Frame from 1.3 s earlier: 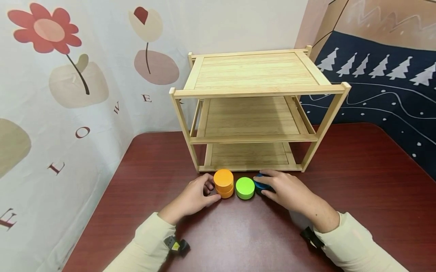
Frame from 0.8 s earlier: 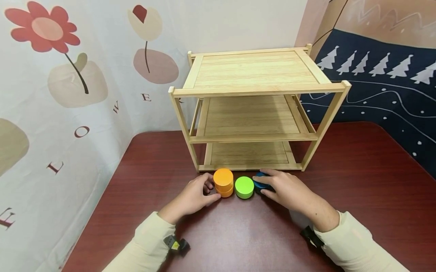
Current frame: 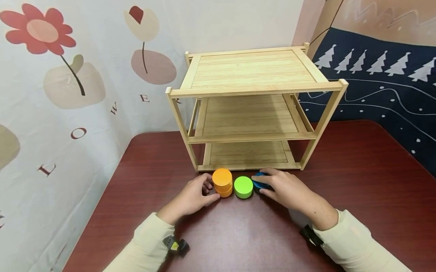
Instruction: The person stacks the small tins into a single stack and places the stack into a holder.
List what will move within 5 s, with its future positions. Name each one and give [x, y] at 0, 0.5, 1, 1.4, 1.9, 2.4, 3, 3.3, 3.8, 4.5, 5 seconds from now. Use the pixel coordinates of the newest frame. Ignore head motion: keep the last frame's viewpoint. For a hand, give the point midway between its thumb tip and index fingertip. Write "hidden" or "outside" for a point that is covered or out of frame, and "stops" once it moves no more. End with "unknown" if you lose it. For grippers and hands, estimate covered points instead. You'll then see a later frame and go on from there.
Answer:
blue metal tin: [262, 182] [262, 183] [262, 184] [262, 183] [262, 181] [261, 181] [260, 181] [260, 181] [259, 180] [256, 178] [252, 176]
right hand: [251, 185] [251, 187] [251, 187] [251, 186] [250, 185] [250, 185] [249, 185] [249, 184] [248, 183] [245, 182] [240, 180]

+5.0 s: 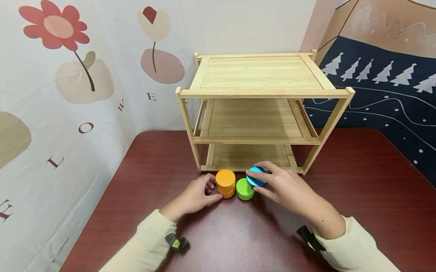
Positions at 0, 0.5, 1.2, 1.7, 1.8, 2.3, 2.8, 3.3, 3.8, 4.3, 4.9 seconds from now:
blue metal tin: [256, 178] [252, 177] [245, 174] [244, 175] [244, 174] [240, 175] [237, 176] [233, 174] [230, 174] [226, 174] [225, 174]
right hand: [244, 181] [240, 181] [233, 179] [232, 179] [232, 179] [229, 181] [225, 181] [221, 179] [218, 178] [215, 178] [214, 177]

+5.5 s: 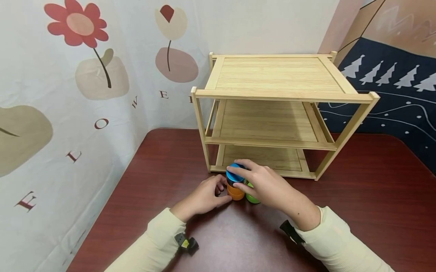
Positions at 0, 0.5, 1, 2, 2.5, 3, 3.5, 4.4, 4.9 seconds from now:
right hand: [225, 178] [227, 177] [234, 177] [240, 177] [243, 176] [243, 177] [244, 181] [243, 183] [244, 185]

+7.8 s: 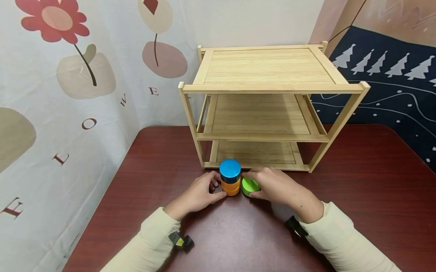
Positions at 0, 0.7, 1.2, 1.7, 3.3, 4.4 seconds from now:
lime green tin: [251, 186] [252, 185] [251, 183] [250, 181] [251, 175] [252, 173]
right hand: [240, 187] [240, 187] [240, 183] [239, 181] [238, 175] [239, 172]

